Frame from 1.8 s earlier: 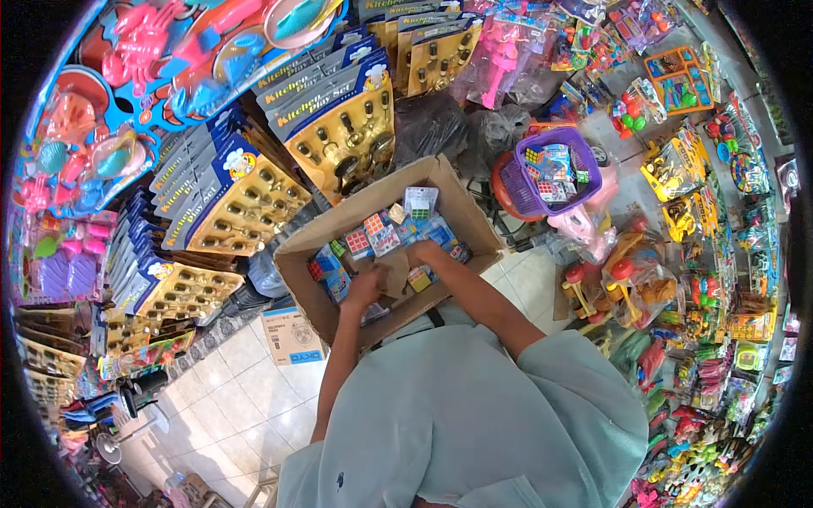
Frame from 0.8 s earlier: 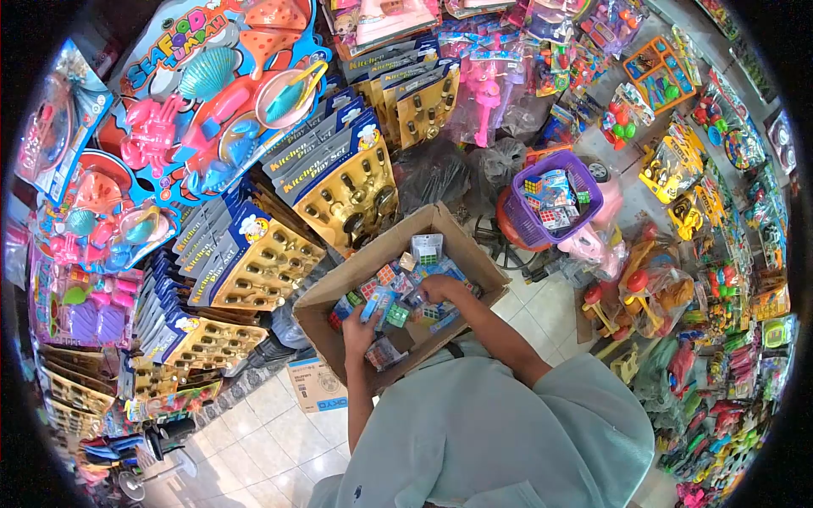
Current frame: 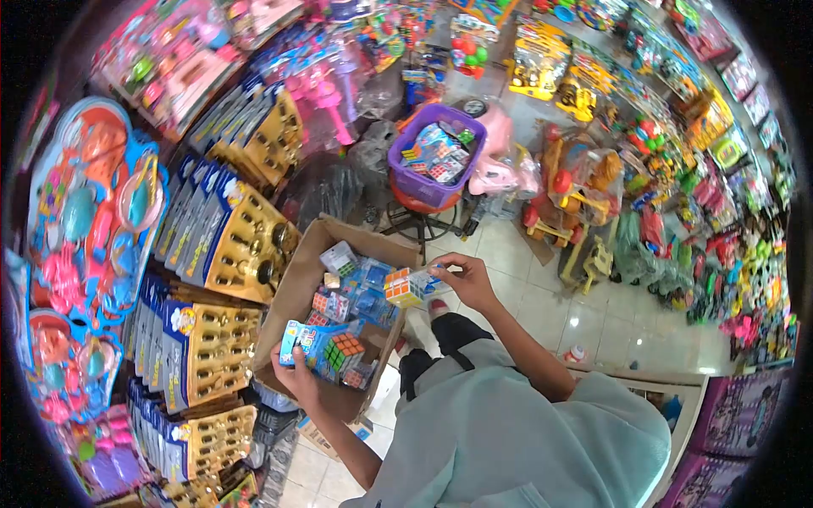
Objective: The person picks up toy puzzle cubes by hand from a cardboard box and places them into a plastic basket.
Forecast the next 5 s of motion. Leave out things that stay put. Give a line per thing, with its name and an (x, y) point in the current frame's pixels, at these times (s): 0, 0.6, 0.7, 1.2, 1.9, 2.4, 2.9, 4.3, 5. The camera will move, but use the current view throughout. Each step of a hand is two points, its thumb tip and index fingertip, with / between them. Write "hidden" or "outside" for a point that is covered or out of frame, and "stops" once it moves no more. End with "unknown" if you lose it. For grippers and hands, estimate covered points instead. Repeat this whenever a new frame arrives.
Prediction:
large puzzle cube in blue-header bag: (329, 349) (469, 265) (485, 253) (507, 219) (443, 162) (438, 159) (435, 168) (444, 163) (440, 170)
bagged white-edged puzzle cube with yellow face: (404, 287) (525, 248) (539, 239) (558, 209) (510, 124) (480, 124) (454, 144) (459, 154) (459, 155)
left hand: (296, 346)/(290, 343) (462, 260)/(452, 253) (480, 249)/(472, 243) (504, 210)/(498, 207) (426, 146)/(423, 147) (430, 151)/(418, 140) (456, 173)/(429, 158) (461, 176)/(444, 155) (477, 221)/(473, 214)
right hand: (434, 272)/(432, 268) (542, 243)/(542, 237) (558, 237)/(557, 229) (574, 207)/(571, 200) (522, 120)/(516, 114) (482, 109)/(478, 110) (448, 130)/(443, 119) (477, 168)/(459, 144) (502, 270)/(500, 275)

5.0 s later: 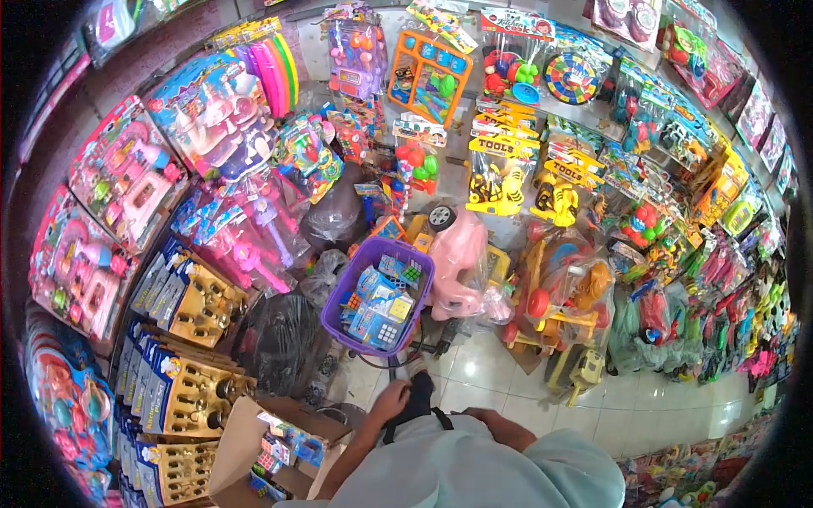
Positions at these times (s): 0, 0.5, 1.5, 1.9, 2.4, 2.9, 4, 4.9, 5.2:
brown cardboard piece: hidden hidden (300, 483) (300, 483) (289, 489) (291, 485) (301, 479) (303, 471) (356, 437)
bagged white-edged puzzle cube with orange face: hidden hidden (300, 479) (317, 464) (331, 450) (327, 449) (300, 460) (336, 455) (404, 416)
left hand: (409, 393)/(407, 383) (388, 448)/(389, 443) outside/(292, 507) (269, 501)/(271, 493) (296, 491)/(292, 486) (293, 486)/(291, 481) (303, 477)/(287, 468) (293, 474)/(281, 461) (340, 441)/(331, 430)
right hand: (452, 421)/(455, 420) (456, 453)/(448, 443) (289, 463)/(293, 461) (274, 473)/(274, 467) (325, 460)/(328, 445) (330, 465)/(327, 447) (292, 459)/(301, 447) (330, 446)/(326, 437) (406, 409)/(395, 402)

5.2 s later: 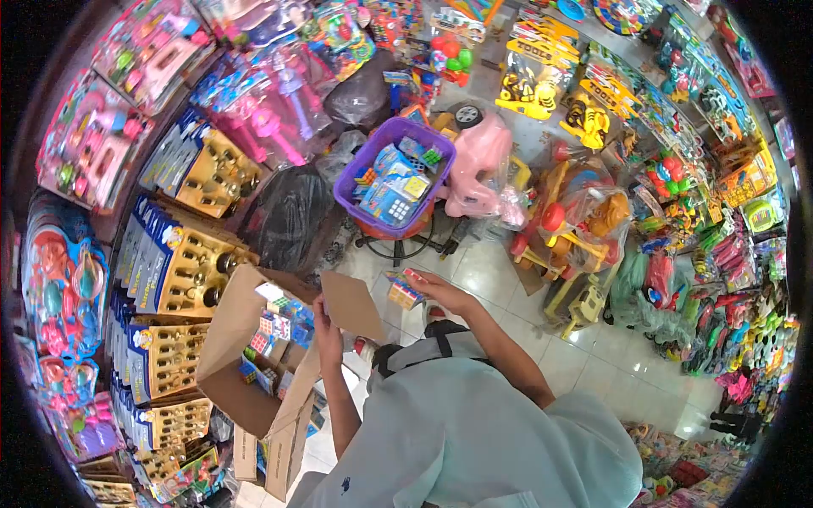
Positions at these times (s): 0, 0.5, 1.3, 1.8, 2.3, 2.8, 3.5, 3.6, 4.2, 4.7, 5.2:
brown cardboard piece: (352, 306) (396, 267) (419, 156) (430, 157) (423, 166) (434, 164) stops
bagged white-edged puzzle cube with orange face: (405, 291) (441, 260) (458, 167) (448, 162) (407, 143) (392, 139) stops
left hand: (334, 308)/(328, 297) (380, 267)/(374, 258) (413, 161)/(395, 147) (414, 172)/(402, 165) (375, 195)/(365, 189) (375, 195)/(368, 188) (383, 225)/(373, 218) (389, 242)/(376, 236) (488, 386)/(489, 388) (474, 408)/(477, 407) (423, 424)/(425, 421)
right hand: (410, 278)/(398, 274) (456, 244)/(445, 243) (457, 151)/(457, 159) (442, 148)/(442, 153) (405, 129)/(400, 139) (399, 173)/(396, 180) (402, 198)/(399, 197) (404, 207)/(401, 204) (456, 258)/(447, 248) (488, 276)/(491, 275) (384, 358)/(387, 343)

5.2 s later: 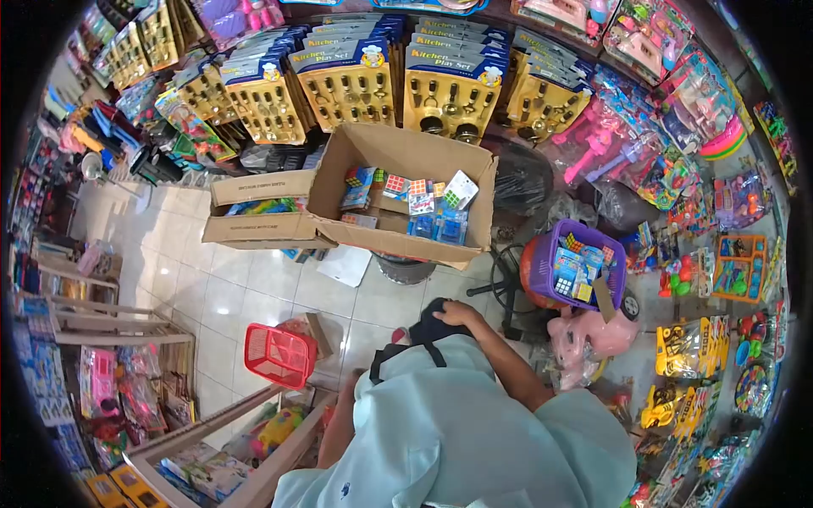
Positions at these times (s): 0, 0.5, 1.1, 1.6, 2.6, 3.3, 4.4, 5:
green-faced puzzle cube in blue package: (358, 187) (358, 187) (357, 189) (360, 192) (381, 209) (476, 278) (575, 298) hidden
bagged black-edged puzzle cube with red face: hidden hidden hidden hidden (430, 215) (501, 314) (592, 328) hidden
left hand: (365, 372)/(365, 372) (352, 240)/(365, 250) (367, 214)/(352, 202) (359, 205)/(358, 203) (361, 222)/(375, 193) (470, 307)/(478, 272) (579, 299)/(573, 279) (571, 232)/(567, 235)
right hand: (434, 315)/(444, 312) (394, 220)/(380, 227) (421, 230)/(427, 221) (430, 231)/(432, 214) (438, 211)/(433, 209) (497, 328)/(504, 312) (600, 331)/(588, 333) (624, 276)/(612, 278)

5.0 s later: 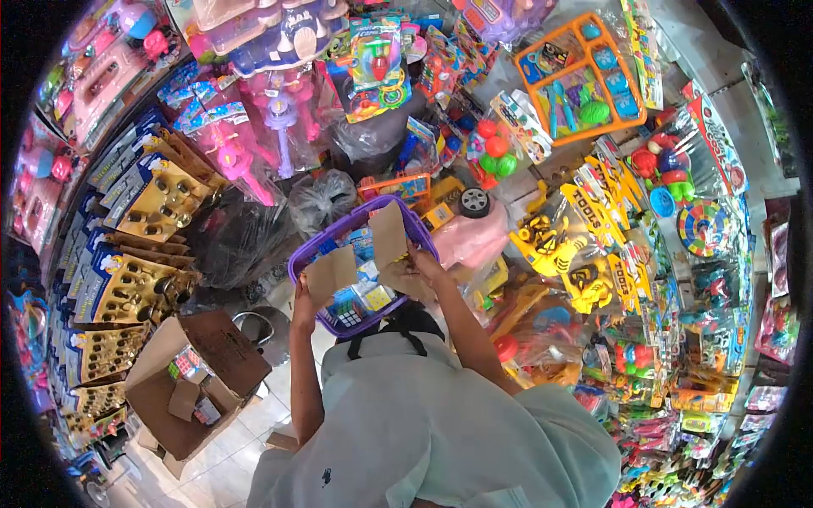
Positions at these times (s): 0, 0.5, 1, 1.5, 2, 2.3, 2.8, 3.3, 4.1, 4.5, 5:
brown cardboard rectangle: (330, 273) (333, 266) (323, 258) (317, 255) stops
brown cardboard sheet: (404, 277) (407, 276) (404, 285) (359, 240) (359, 237) (359, 237) (364, 234) (365, 231) (361, 232) stops
left hand: (300, 278)/(307, 270) (308, 276)/(323, 275) (312, 276)/(317, 274) (317, 274)/(317, 273) (324, 275)/(308, 277) (345, 281)/(313, 264) (365, 268)/(361, 246) (361, 261)/(356, 249) (367, 264)/(355, 240) (364, 264)/(354, 241) (355, 294)/(343, 266)
right hand: (406, 240)/(397, 251) (417, 252)/(424, 248) (402, 270)/(410, 267) (375, 240)/(372, 236) (398, 254)/(397, 230) (397, 263)/(395, 233) (390, 256)/(392, 227) (386, 261)/(396, 233) (372, 258)/(370, 242) (384, 264)/(383, 241) (405, 276)/(414, 251)

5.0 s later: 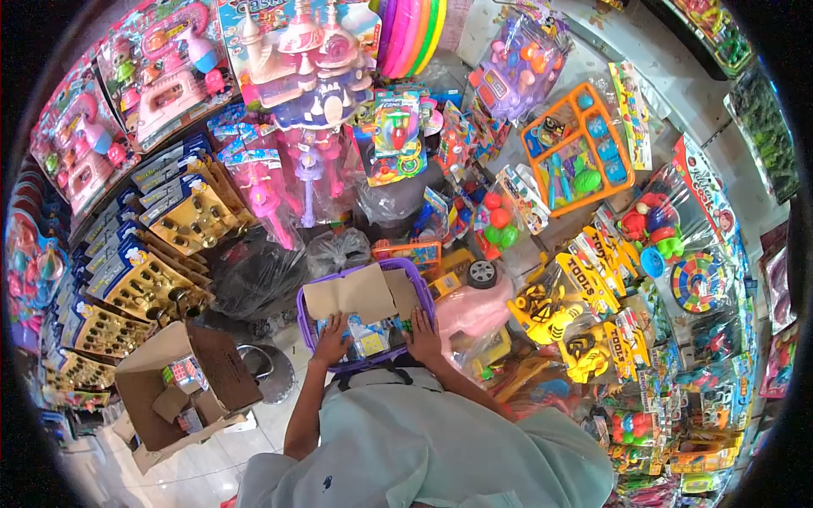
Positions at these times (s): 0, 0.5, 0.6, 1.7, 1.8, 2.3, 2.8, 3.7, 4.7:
green-faced puzzle cube in blue-header bag: hidden hidden hidden hidden hidden hidden hidden (175, 393) (149, 399)
puzzle cube in clear bag with white label: hidden hidden hidden (198, 371) (198, 371) (198, 371) (198, 371) (196, 371) (188, 413)
left hand: (353, 342)/(347, 315) (356, 370)/(344, 353) (370, 395)/(365, 379) (346, 485)/(346, 483) (339, 490)/(338, 488) (302, 496)/(307, 492) (161, 458)/(170, 458) (182, 398)/(167, 385) (150, 412)/(148, 397)
right hand: (403, 332)/(415, 310) (417, 344)/(425, 318) (427, 365)/(427, 343) (390, 411)/(396, 409) (365, 417)/(368, 415) (266, 461)/(265, 453) (154, 421)/(153, 419) (200, 377)/(184, 360) (181, 418)/(179, 397)

